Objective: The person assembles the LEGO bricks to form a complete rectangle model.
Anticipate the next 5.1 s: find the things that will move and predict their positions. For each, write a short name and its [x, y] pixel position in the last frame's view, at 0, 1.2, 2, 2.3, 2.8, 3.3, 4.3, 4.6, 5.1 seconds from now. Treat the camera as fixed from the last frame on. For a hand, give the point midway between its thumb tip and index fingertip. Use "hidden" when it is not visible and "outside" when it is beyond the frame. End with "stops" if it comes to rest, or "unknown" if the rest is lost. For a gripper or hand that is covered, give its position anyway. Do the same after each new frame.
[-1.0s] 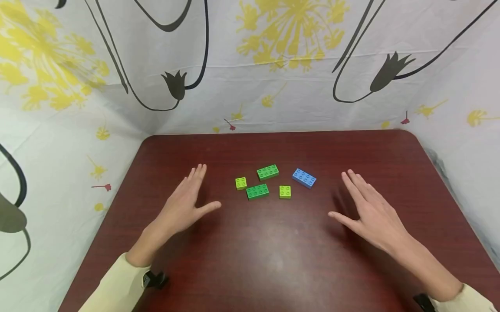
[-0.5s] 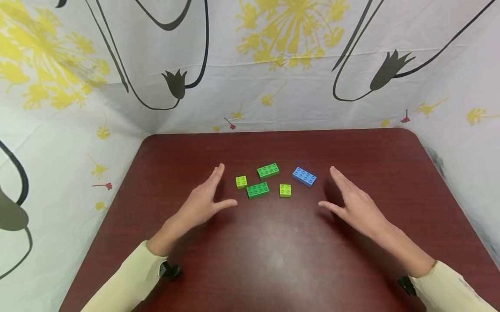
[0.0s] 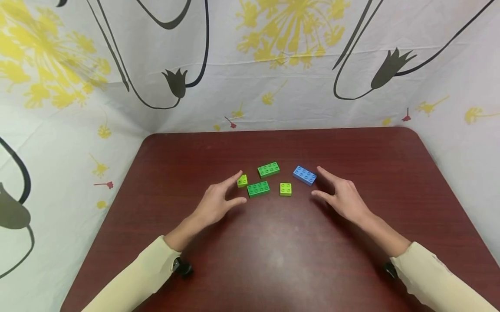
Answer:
dark green 2x4 brick: [258, 189] [259, 188] [258, 193] [261, 199] [266, 211] stops
blue 2x4 brick: [305, 175] [305, 176] [305, 186] [300, 199] [293, 209] [290, 212] stops
left hand: [249, 186] [257, 189] [256, 195] [259, 201] [263, 211] [264, 212] unknown
right hand: [319, 179] [316, 175] [317, 185] [313, 197] [304, 208] [302, 212] stops

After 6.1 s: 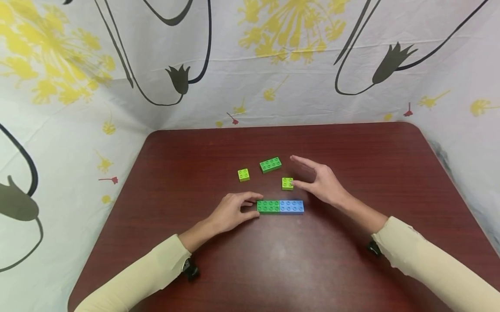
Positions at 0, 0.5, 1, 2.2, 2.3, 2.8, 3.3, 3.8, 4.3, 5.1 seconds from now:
bright green 2x4 brick: [270, 165] [270, 165] [270, 165] [270, 166] [270, 167] [276, 181] [281, 197] [280, 203] stops
left hand: [266, 207] [266, 207] [266, 206] [266, 206] [266, 206] [266, 206] [266, 206] [266, 206] [269, 205] [280, 204]
right hand: [296, 171] [283, 166] [280, 162] [281, 165] [281, 166] [288, 181] [294, 200] [293, 205] stops

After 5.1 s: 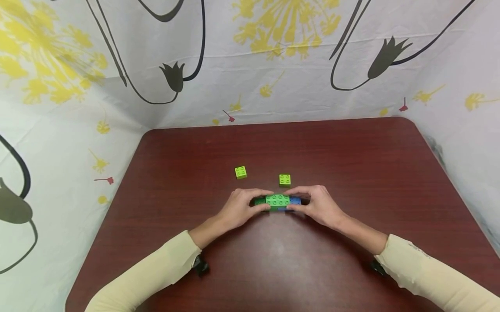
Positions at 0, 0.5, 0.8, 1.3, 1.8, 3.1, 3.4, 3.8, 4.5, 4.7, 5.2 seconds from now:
lime 2x2 brick: [241, 172] [241, 172] [241, 172] [241, 172] [241, 172] [241, 172] [241, 172] [243, 174] [254, 191] [256, 195] [259, 199]
left hand: [277, 201] [277, 200] [277, 201] [278, 200] [278, 200] [245, 170] [245, 170] [246, 173] [258, 191] [260, 196] [264, 199]

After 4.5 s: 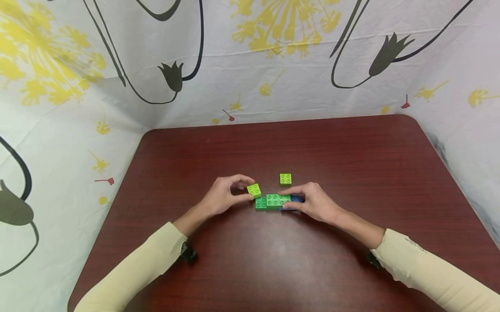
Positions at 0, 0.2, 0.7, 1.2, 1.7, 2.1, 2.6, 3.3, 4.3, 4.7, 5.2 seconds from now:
lime 2x2 brick: [254, 191] [256, 195] [260, 199] stops
left hand: [258, 191] [261, 196] [264, 199] stops
right hand: [284, 202] [284, 201] [285, 201] [285, 201] [284, 202] [284, 202] [284, 202] [284, 198] [289, 175] stops

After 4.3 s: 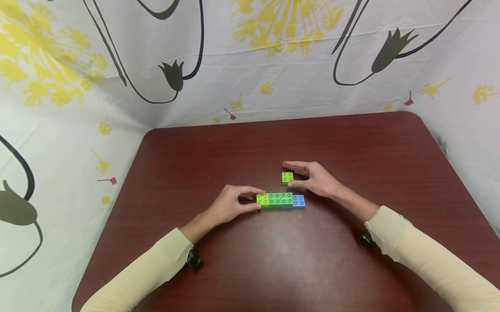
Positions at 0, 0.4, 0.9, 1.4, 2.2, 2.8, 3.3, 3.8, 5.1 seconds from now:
lime 2x2 brick: [287, 178] [287, 178] [288, 176] [292, 178] [300, 195] [300, 198] stops
right hand: [290, 174] [290, 177] [291, 176] [296, 178] [303, 196] [302, 200] stops

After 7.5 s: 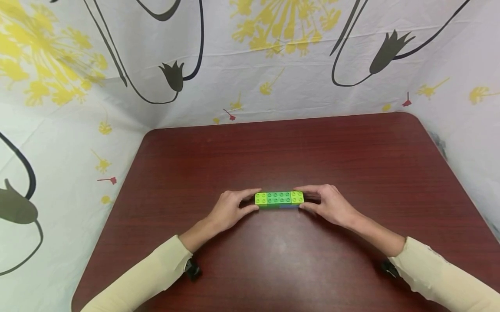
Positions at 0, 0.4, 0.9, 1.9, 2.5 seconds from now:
dark green 2x4 brick: [269, 205] [266, 199] [263, 187] [262, 179] [262, 178]
blue 2x4 brick: [291, 205] [288, 199] [286, 187] [284, 179] [284, 178]
bright green 2x4 brick: [279, 198] [276, 189] [274, 178] [272, 172] [272, 170]
lime 2x2 brick: [261, 198] [258, 190] [257, 178] [256, 173] [256, 170]
lime 2x2 brick: [297, 198] [294, 189] [291, 177] [288, 171] [288, 169]
left hand: [265, 198] [262, 190] [259, 178] [258, 172] [259, 171]
right hand: [301, 198] [299, 189] [298, 176] [296, 171] [295, 168]

